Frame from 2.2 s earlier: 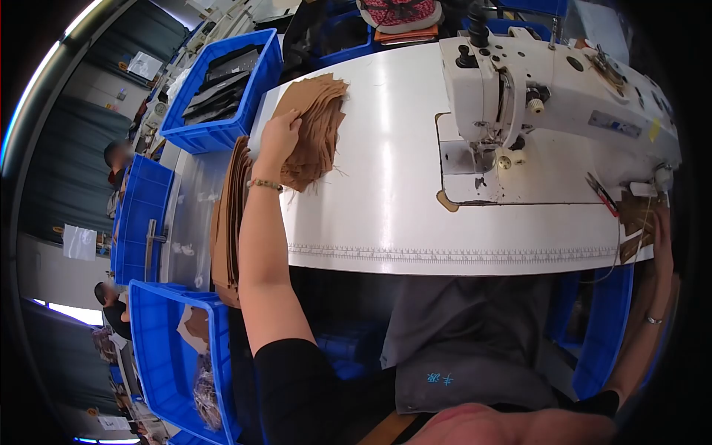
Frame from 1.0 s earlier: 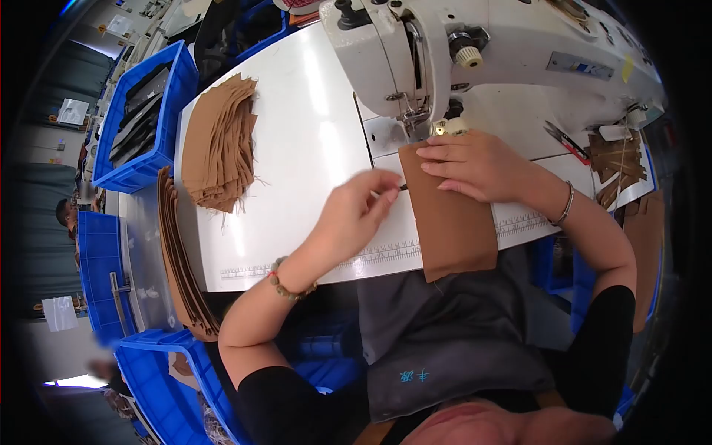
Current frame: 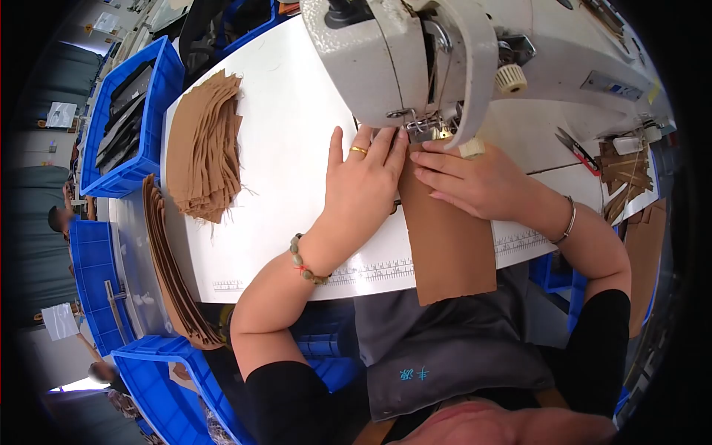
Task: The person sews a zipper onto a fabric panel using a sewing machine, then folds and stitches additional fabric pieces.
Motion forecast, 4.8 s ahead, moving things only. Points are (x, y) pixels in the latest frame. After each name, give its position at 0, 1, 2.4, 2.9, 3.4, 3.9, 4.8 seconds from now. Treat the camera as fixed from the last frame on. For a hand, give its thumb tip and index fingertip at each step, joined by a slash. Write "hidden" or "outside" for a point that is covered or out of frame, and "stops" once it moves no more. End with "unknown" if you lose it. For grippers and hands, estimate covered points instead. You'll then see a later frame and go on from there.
brown fabric panel: (448, 227) (449, 227) (452, 218) (452, 215) (450, 215) (452, 201) (448, 195)
left hand: (383, 165)/(403, 133) (381, 159)/(399, 132) (401, 190)/(418, 169) (405, 187)/(411, 164) (405, 189)/(411, 162) (404, 179)/(407, 142) (418, 295)/(432, 276)
right hand: (436, 197)/(424, 174) (437, 198)/(423, 174) (440, 171)/(423, 157) (440, 168)/(424, 153) (437, 169)/(421, 154) (433, 152)/(418, 139) (448, 293)/(443, 271)

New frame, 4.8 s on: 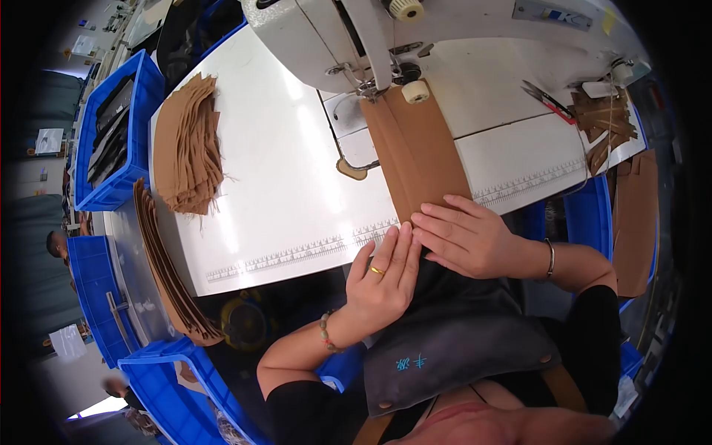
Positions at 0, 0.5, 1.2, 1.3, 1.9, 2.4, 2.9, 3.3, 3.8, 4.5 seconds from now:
brown fabric panel: (417, 156) (421, 157) (430, 162) (430, 164) (428, 163) (435, 164) (439, 173) (441, 175) stops
brown zipper with gold teeth: hidden hidden hidden hidden (638, 104) (422, 182) (402, 173) stops
left hand: (402, 259)/(413, 237) (389, 198)/(389, 167) (405, 178)/(377, 121) (405, 178)/(377, 121) (405, 177)/(377, 121) (399, 177)/(377, 123) (391, 171)/(370, 120) (395, 172)/(373, 125) (408, 177)/(372, 123) (411, 174)/(377, 119)
right hand: (432, 254)/(422, 230) (444, 248)/(430, 232) (596, 141)/(596, 131) (622, 119)/(618, 106) unknown

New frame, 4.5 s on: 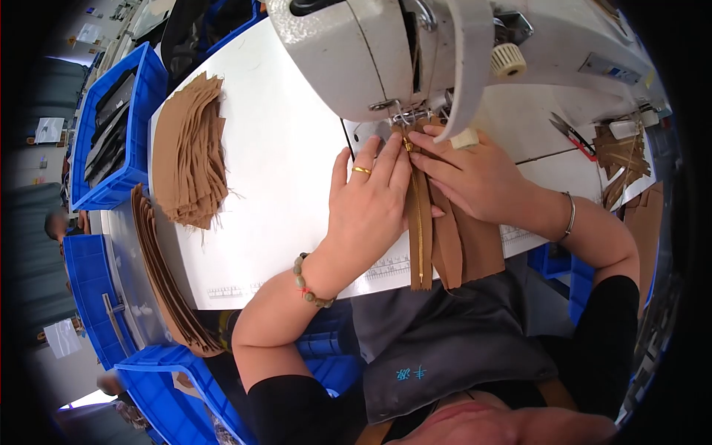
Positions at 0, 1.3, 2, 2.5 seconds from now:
brown fabric panel: (463, 217) (452, 191) (447, 194) (457, 205)
brown zipper with gold teeth: (419, 209) (420, 192) stops
left hand: (432, 206)/(401, 146) (418, 250)/(426, 220) (418, 253)/(429, 220) (441, 272)/(431, 227)
right hand: (436, 183)/(418, 158) (450, 289)/(441, 269) (455, 262)/(450, 241) (427, 206)/(409, 157)

